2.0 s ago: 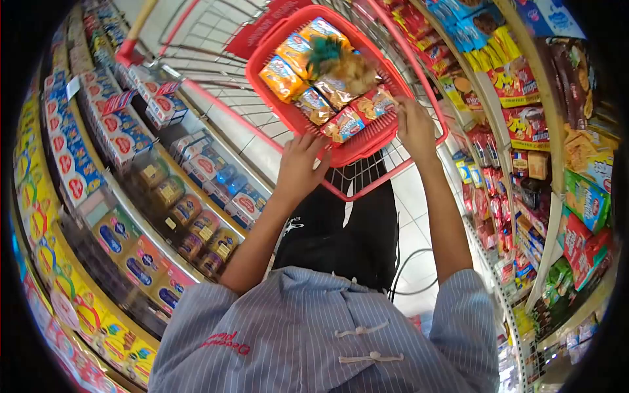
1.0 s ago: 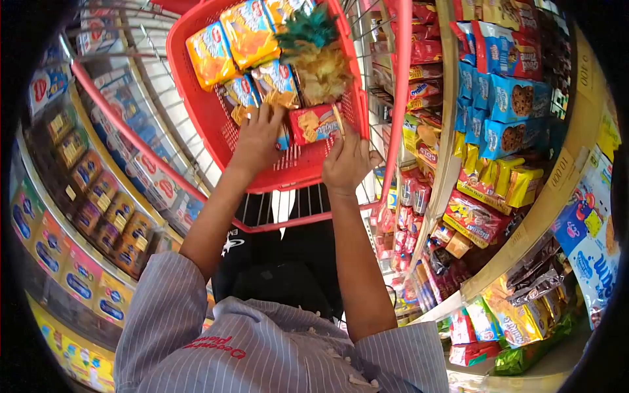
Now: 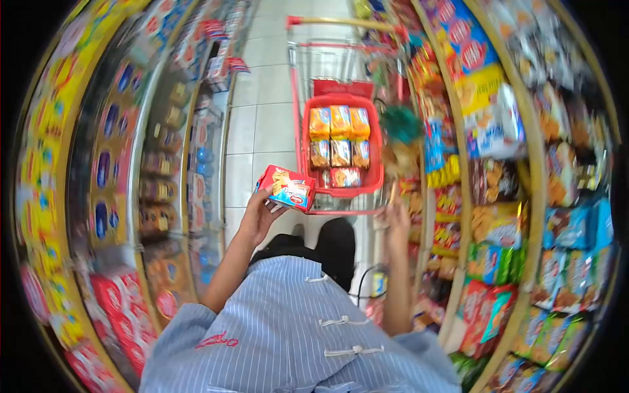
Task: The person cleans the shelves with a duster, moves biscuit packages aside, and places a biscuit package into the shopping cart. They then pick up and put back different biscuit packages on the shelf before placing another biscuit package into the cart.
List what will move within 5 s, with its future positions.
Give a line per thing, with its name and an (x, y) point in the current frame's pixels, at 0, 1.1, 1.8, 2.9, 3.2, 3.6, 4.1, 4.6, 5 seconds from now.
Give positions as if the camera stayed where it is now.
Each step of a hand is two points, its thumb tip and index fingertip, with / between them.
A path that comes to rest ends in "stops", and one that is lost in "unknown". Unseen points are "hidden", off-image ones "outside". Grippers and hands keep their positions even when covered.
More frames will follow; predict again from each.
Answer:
green and tan feather duster: (400, 147) (313, 172) (289, 194) (316, 168) (252, 215) (272, 197) (280, 200) (271, 182) (248, 209)
red Malkist biscuit package: (287, 188) (219, 219) (223, 235) (246, 236) (223, 234) (241, 242) (269, 247) (241, 230) (217, 236)
left hand: (268, 187)/(276, 183) (217, 240)/(193, 210) (229, 262)/(192, 243) (252, 256)/(218, 225) (240, 251)/(208, 222) (243, 262)/(219, 233) (266, 268)/(233, 232) (242, 247)/(225, 223) (232, 250)/(201, 227)
right hand: (390, 202)/(386, 196) (320, 239)/(320, 227) (322, 242)/(326, 234) (295, 231)/(291, 226) (281, 251)/(294, 253) (288, 242)/(295, 245) (284, 245)/(285, 241) (284, 235)/(285, 224) (280, 249)/(283, 245)

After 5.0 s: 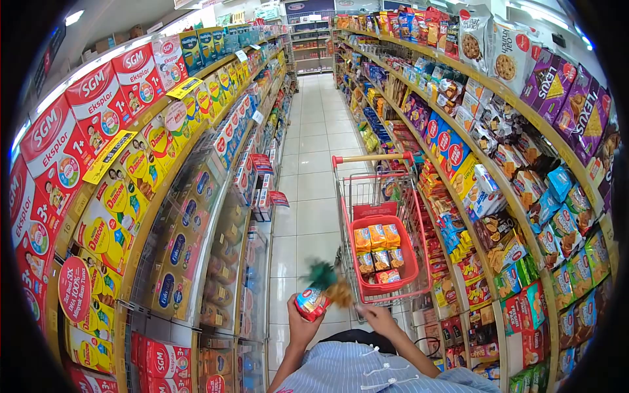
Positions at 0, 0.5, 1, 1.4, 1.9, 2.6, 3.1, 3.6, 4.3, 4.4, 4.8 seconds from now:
green and tan feather duster: (332, 287) (333, 288) (351, 285) (363, 276) (378, 272) (422, 233) (411, 205) (403, 222) (413, 229) (389, 247) (383, 255)
red Malkist biscuit package: (312, 304) (316, 309) (348, 319) (351, 317) (351, 286) (402, 232) (380, 223) (379, 227) (352, 240) (345, 247) (327, 252)
left hand: (325, 312)/(300, 295) (328, 318)/(306, 300) (352, 334)/(335, 306) (351, 320)/(338, 308) (353, 297)/(339, 280) (403, 241)/(392, 224) (382, 218)/(380, 221) (385, 222)/(376, 220) (336, 239)/(343, 235) (330, 246)/(337, 241) (310, 258)/(322, 252)
right hand: (360, 312)/(359, 313) (357, 315)/(355, 316) (368, 307)/(361, 318) (369, 309)/(368, 309) (396, 295)/(395, 302) (435, 254)/(432, 260) (437, 228)/(433, 231) (434, 241)/(430, 244) (428, 259)/(422, 267) (414, 270)/(412, 277) (404, 283)/(399, 291)

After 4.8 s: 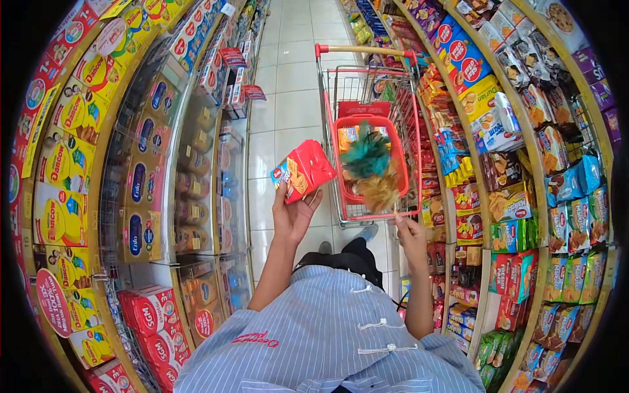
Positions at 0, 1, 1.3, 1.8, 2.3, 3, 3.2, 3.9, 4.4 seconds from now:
green and tan feather duster: (374, 177) (333, 224) (351, 219) (356, 198) (365, 195) (374, 199) (344, 229) (487, 220) (501, 317)
red Malkist biscuit package: (303, 171) (291, 214) (298, 221) (298, 224) (314, 226) (306, 221) (300, 229) (304, 230) (299, 246)
left hand: (281, 181)/(296, 170) (287, 205)/(312, 189) (293, 210)/(316, 196) (294, 211)/(315, 195) (290, 211)/(313, 205) (310, 231)/(293, 206) (307, 234)/(296, 211) (308, 241)/(295, 214) (307, 256)/(289, 230)
right hand: (398, 218)/(390, 225) (367, 244)/(363, 247) (380, 245)/(376, 249) (390, 238)/(386, 243) (410, 232)/(408, 235) (417, 245)/(420, 244) (411, 251)/(413, 249) (456, 251)/(454, 256) (475, 252)/(465, 271)

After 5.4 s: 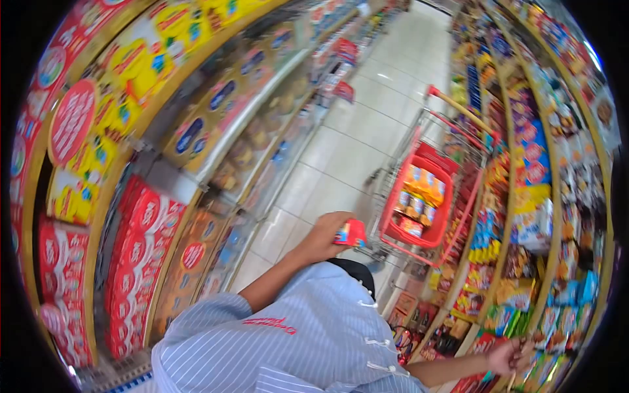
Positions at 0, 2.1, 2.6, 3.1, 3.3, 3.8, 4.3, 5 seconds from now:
green and tan feather duster: hidden (463, 225) (319, 234) (419, 184) (424, 215) stops
red Malkist biscuit package: (350, 234) (370, 242) (369, 248) (367, 254) (370, 265) (436, 330) outside hidden
left hand: (351, 246)/(353, 215) (363, 249)/(366, 219) (359, 254)/(365, 223) (361, 256)/(363, 226) (368, 256)/(366, 234) (436, 310)/(434, 306) (422, 392)/(429, 382) outside
right hand: (526, 350)/(528, 342) (462, 251)/(448, 260) (439, 246)/(439, 260) (437, 238)/(437, 238) (415, 272)/(415, 270) (431, 345)/(437, 328) outside unknown

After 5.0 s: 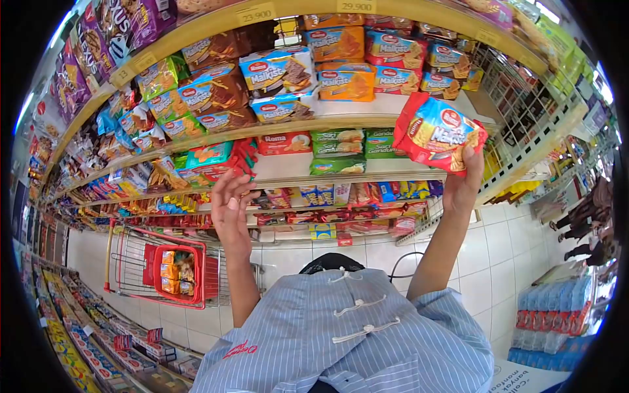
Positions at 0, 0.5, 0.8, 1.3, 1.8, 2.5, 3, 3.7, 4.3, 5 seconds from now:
green and tan feather duster: (185, 268) (185, 268) (185, 268) (185, 268) (185, 268) (185, 268) (178, 257) (177, 253) (175, 251) (138, 234)
red Malkist biscuit package: (439, 133) (405, 91) (410, 91) (402, 89) (356, 91) hidden hidden hidden hidden hidden
red Malkist biscuit package: (186, 288) (186, 288) (186, 288) (186, 288) (186, 288) (186, 288) (186, 288) (197, 265) (162, 284) (130, 271)
left hand: (233, 198)/(230, 170) (268, 199)/(263, 179) (278, 208)/(273, 191) (271, 228)/(267, 213) (258, 303)/(256, 303) (260, 379)/(266, 380) (173, 296)/(169, 292) (199, 271)/(188, 267) (149, 293)/(164, 287) (124, 280)/(128, 268)
right hand: (470, 144)/(467, 125) (425, 93)/(439, 77) (409, 101)/(442, 78) (394, 105)/(422, 83) (348, 126)/(357, 114) (188, 281)/(191, 274) (187, 255)/(191, 253) (187, 250)/(190, 249) (185, 248)/(188, 245) (154, 234)/(156, 236)

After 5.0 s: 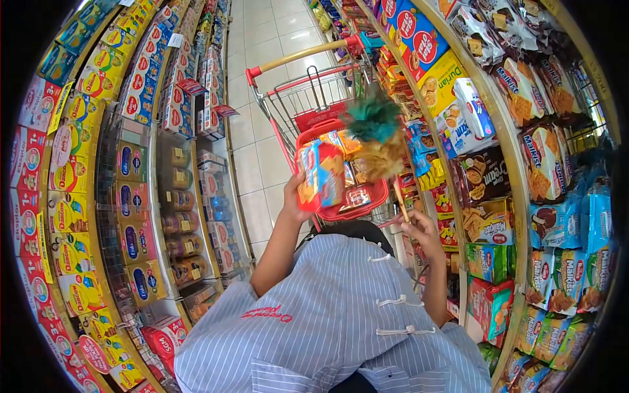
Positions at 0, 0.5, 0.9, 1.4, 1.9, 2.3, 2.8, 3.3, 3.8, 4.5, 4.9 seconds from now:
green and tan feather duster: (379, 145) (351, 146) (335, 175) (394, 144) (407, 146) (353, 185) (358, 193) (360, 198) (390, 189) (394, 202) (408, 201)
red Malkist biscuit package: (320, 177) (319, 166) (315, 186) (338, 171) (342, 174) (332, 190) (336, 200) (341, 204) (358, 199) (364, 215) (368, 215)
left hand: (297, 172)/(321, 166) (284, 151)/(322, 144) (286, 161)/(320, 155) (310, 150)/(341, 152) (311, 152)/(343, 153) (315, 164)/(334, 163) (324, 170)/(340, 167) (321, 170)/(349, 169) (340, 180)/(360, 175) (349, 183)/(368, 179) (348, 194)/(381, 189)
right hand: (403, 221)/(399, 219) (389, 197)/(382, 193) (386, 201)/(384, 196) (408, 194)/(407, 194) (416, 196)/(411, 201) (393, 217)/(391, 219) (409, 212)/(405, 217) (399, 229)/(391, 234) (418, 231)/(410, 236) (427, 242)/(417, 250) (432, 245)/(422, 250)

